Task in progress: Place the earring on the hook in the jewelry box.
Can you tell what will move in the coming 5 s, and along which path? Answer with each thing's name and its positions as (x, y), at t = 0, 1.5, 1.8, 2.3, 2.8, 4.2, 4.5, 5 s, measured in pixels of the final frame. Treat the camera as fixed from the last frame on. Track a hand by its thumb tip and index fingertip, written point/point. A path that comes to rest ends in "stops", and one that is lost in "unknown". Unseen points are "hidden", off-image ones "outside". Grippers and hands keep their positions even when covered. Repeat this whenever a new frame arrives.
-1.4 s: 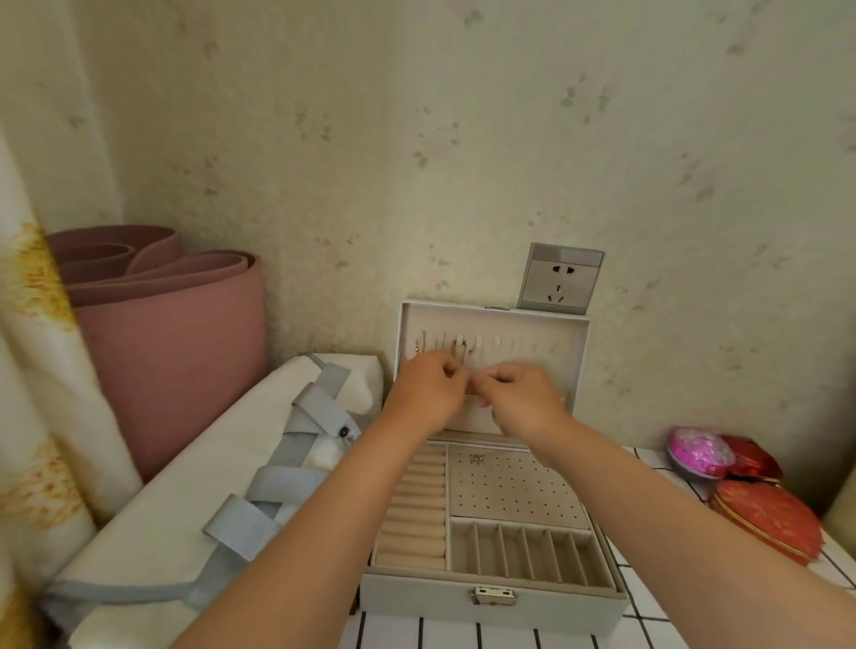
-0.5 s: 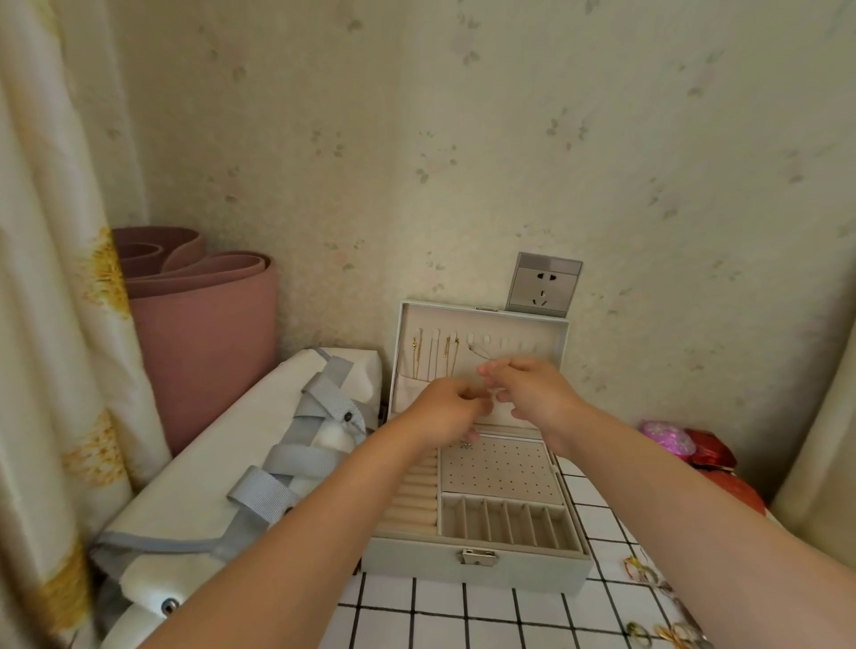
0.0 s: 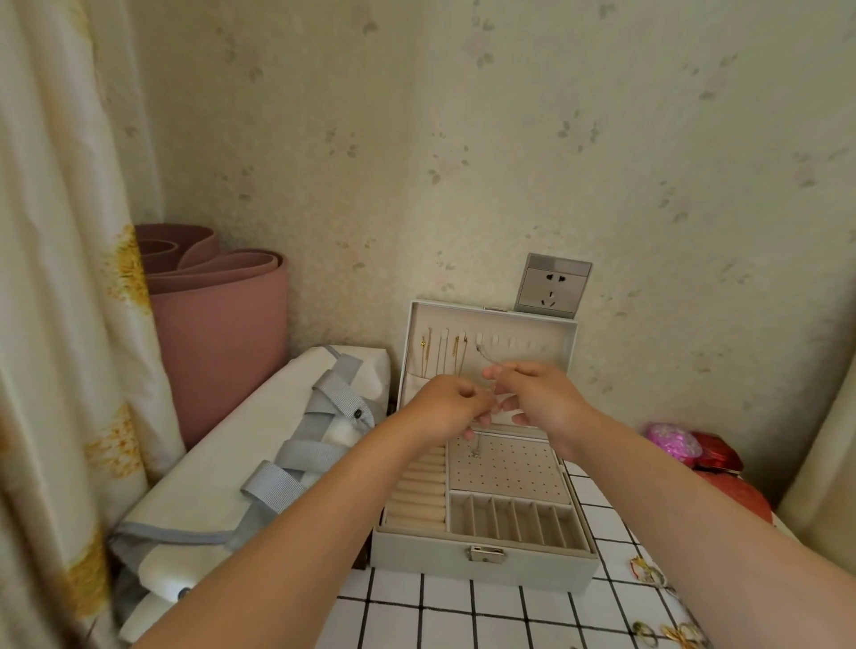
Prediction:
thin silver necklace: (488, 381) (473, 363) stops
gold pendant necklace: hidden hidden outside outside outside outside (551, 631) (531, 585)
left hand: (493, 396)/(502, 410) (461, 401)/(452, 383) (469, 410)/(459, 384) (527, 488)/(528, 484) outside/(567, 640) (600, 573)/(600, 595) (568, 514)/(580, 542) (522, 444)/(538, 478)
right hand: (493, 370)/(482, 374) (471, 391)/(462, 389) (477, 398)/(470, 382) (554, 521)/(546, 519) outside (605, 562)/(601, 584) (610, 536)/(589, 550) (635, 492)/(670, 543)

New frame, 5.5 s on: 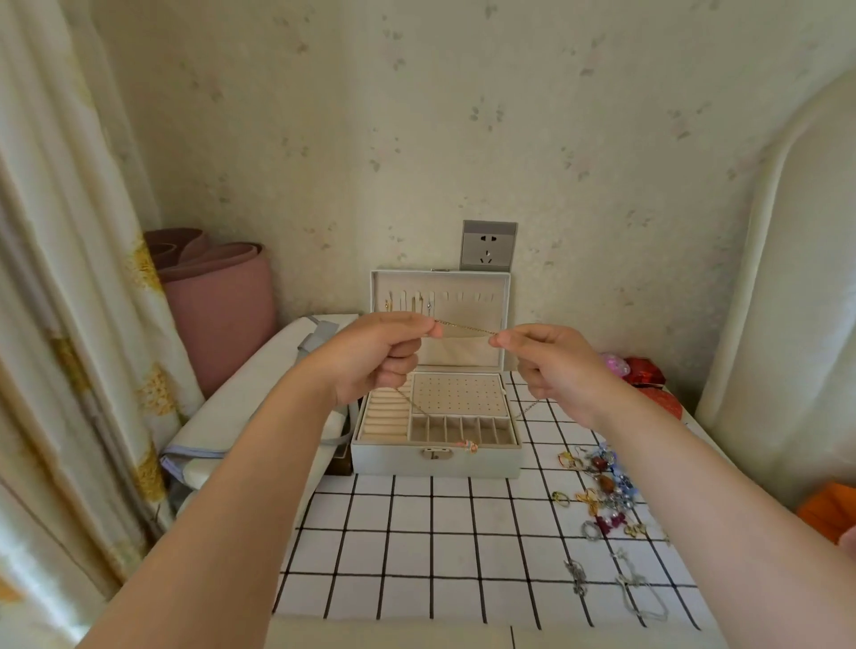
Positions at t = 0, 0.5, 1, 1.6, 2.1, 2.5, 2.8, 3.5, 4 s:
gold pendant necklace: (464, 395) (443, 347) (440, 335) (444, 343) (443, 340) (449, 332) (453, 333) (450, 327) (445, 315)
left hand: (431, 325)/(441, 336) (408, 283)/(414, 292) (421, 288)/(406, 310) (434, 312)/(426, 330) (437, 347)/(449, 346) (446, 338)/(453, 330) (453, 338)/(459, 344) (411, 347)/(426, 325) (418, 354)/(424, 332)
right hand: (499, 338)/(489, 346) (455, 281)/(451, 284) (447, 279)/(455, 302) (449, 305)/(454, 328) (428, 326)/(424, 336) (441, 321)/(437, 332) (456, 329)/(448, 341) (446, 319)/(441, 328) (440, 294)/(439, 309)

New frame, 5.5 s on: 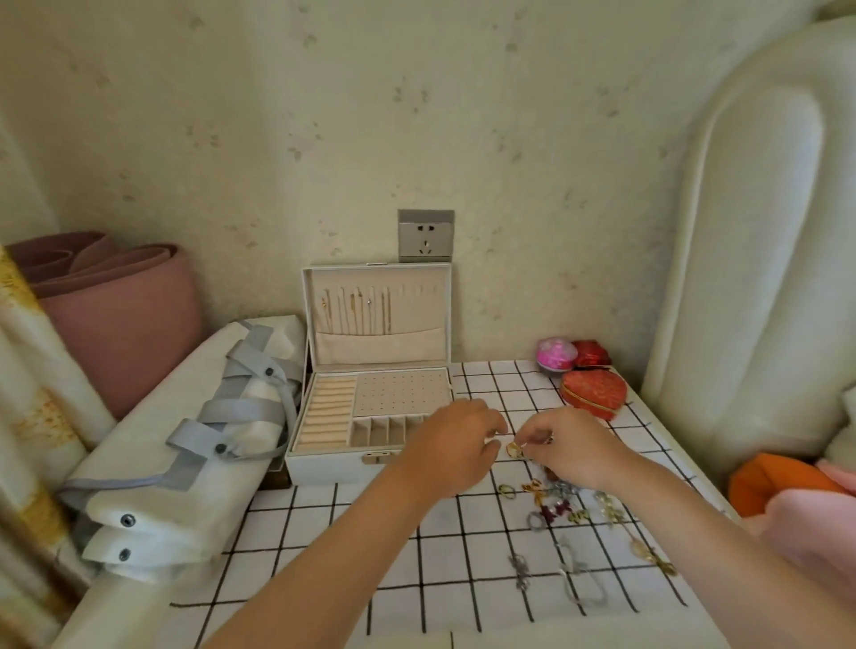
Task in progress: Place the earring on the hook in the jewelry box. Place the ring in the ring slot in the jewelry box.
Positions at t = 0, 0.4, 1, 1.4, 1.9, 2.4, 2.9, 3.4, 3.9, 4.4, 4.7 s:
gold ring with green stone: (506, 491) (506, 491) (505, 484) (450, 430) (338, 403) (343, 400) (325, 385) (318, 387) (322, 423) stops
gold ring with amber ornament: (514, 450) (514, 450) (513, 446) (499, 426) (390, 397) (382, 400) hidden hidden hidden hidden hidden
left hand: (498, 434)/(506, 423) (509, 484)/(516, 459) (511, 476)/(515, 472) (457, 436)/(460, 427) (345, 409)/(346, 400) (347, 402)/(350, 396) (321, 381)/(325, 379) (320, 395)/(319, 389) (314, 429)/(320, 417) (309, 429)/(316, 413) (317, 430)/(330, 411)
right hand: (519, 449)/(511, 445) (536, 460)/(519, 454) (515, 447)/(511, 445) (489, 421)/(490, 419) (391, 383)/(388, 384) (382, 387)/(376, 392) (331, 390)/(323, 381) (320, 392)/(321, 382) (319, 430)/(319, 424) (327, 427)/(319, 429) (363, 388)/(341, 390)

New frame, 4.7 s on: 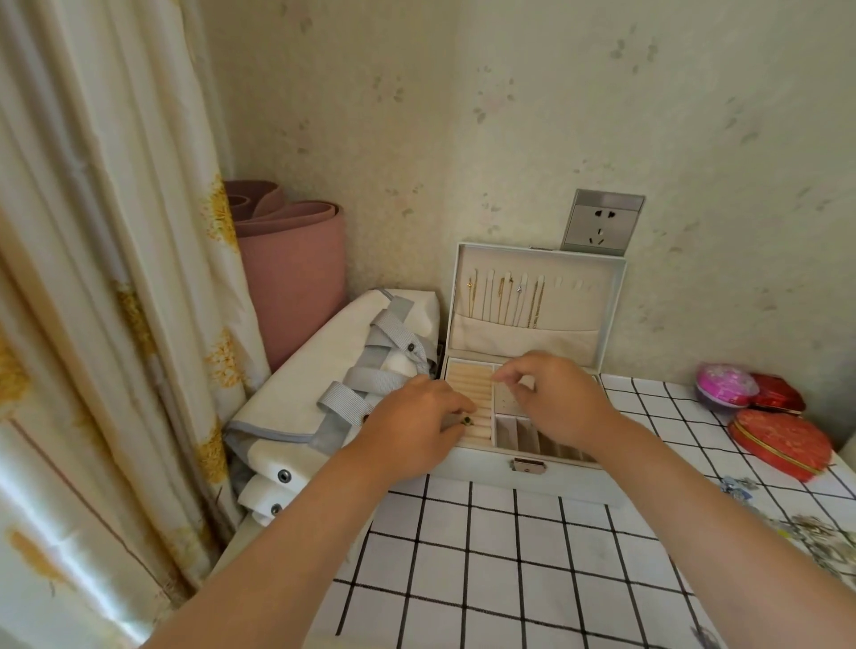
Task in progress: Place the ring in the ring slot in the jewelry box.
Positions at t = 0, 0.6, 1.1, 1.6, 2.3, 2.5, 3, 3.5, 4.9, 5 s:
gold ring with amber ornament: hidden (529, 398) (500, 371) (465, 365) (468, 370) (465, 374) (466, 406) (471, 407) (464, 393) (462, 397)
left hand: (466, 421)/(478, 402) (495, 404)/(504, 385) (506, 383)/(510, 371) (460, 360)/(468, 361) (466, 371)/(471, 371) (463, 372)/(463, 371) (465, 402)/(469, 399) (472, 403)/(479, 397) (441, 398)/(464, 390) (442, 396)/(461, 382)
right hand: (514, 384)/(490, 382) (524, 407)/(522, 398) (499, 379)/(491, 377) (506, 382)/(499, 376) (472, 372)/(466, 365) (465, 379)/(466, 373) (493, 382)/(482, 381) (512, 402)/(512, 399) (467, 393)/(464, 390) (465, 398)/(462, 397)

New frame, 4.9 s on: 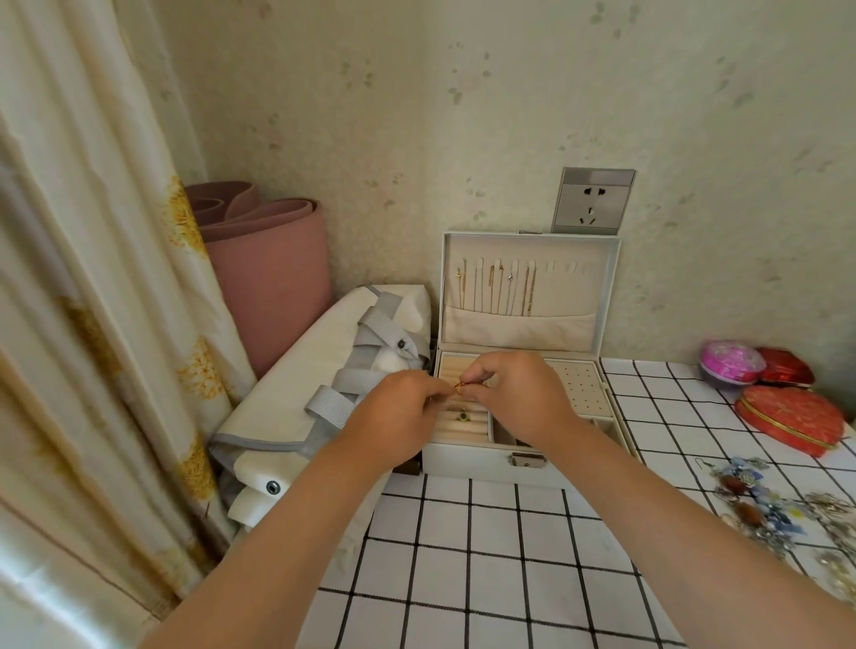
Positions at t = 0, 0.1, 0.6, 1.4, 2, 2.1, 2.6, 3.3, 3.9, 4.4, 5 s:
silver ring: hidden hidden hidden hidden (758, 590) (758, 590) (730, 579) (696, 530) (492, 391) (456, 368) (459, 353)
gold ring with orange petals: hidden hidden hidden hidden (729, 534) (729, 534) (729, 534) (717, 520) (546, 403) (503, 389) (504, 391)
left hand: (434, 395)/(458, 385) (434, 393)/(454, 377) (449, 397)/(459, 379) (483, 388)/(479, 365) (728, 534)/(731, 521) (744, 561)/(756, 547) (734, 567)/(722, 565) (694, 525)/(704, 521) (491, 390)/(496, 387) (450, 365)/(461, 354) (448, 343)/(458, 338)
right hand: (461, 388)/(458, 385) (459, 393)/(456, 392) (474, 393)/(461, 394) (499, 388)/(483, 375) (749, 532)/(717, 510) (776, 561)/(742, 547) (789, 605)/(772, 598) (715, 499)/(707, 502) (550, 387)/(544, 394) (502, 372)/(496, 373) (460, 360)/(459, 352)

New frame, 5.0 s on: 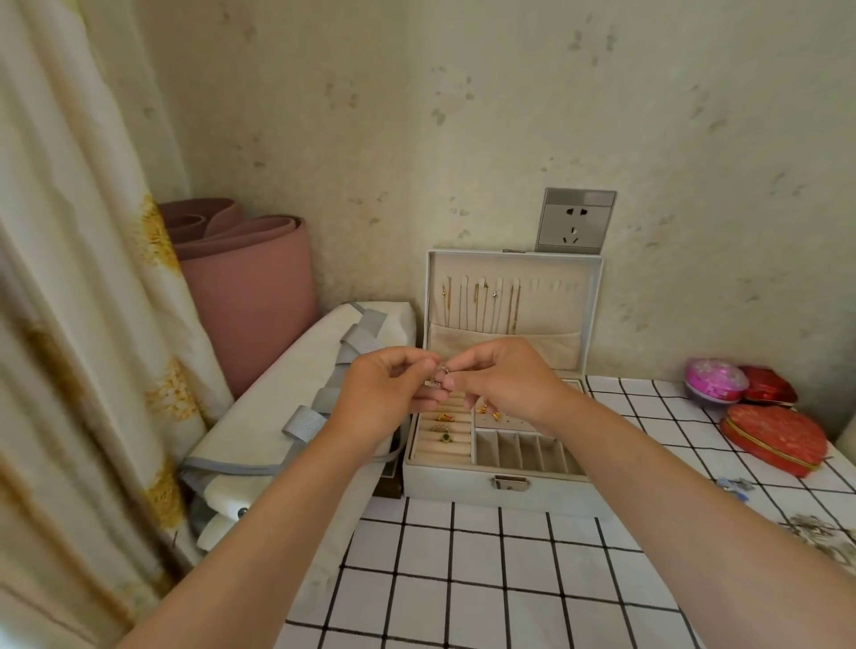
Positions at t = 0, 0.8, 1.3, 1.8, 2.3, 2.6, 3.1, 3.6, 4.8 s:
silver ring: (440, 373) (425, 377) (418, 400) (425, 407) stops
gold ring with orange petals: (487, 411) (487, 411) (487, 411) (487, 411) (494, 410) (460, 378) (422, 359) (420, 362) (442, 391)
left hand: (430, 363)/(440, 358) (420, 385)/(433, 369) (438, 431)/(441, 404) (436, 416)/(440, 388) (450, 417)/(449, 393) (437, 391)/(458, 368) (429, 361)/(425, 357) (423, 364)/(425, 353) (456, 414)/(449, 385)
right hand: (441, 380)/(441, 372) (445, 370)/(444, 369) (442, 393)/(439, 394) (483, 378)/(455, 375) (490, 400)/(484, 409) (463, 368)/(456, 366) (441, 356)/(427, 350) (434, 374)/(423, 363) (459, 395)/(445, 392)

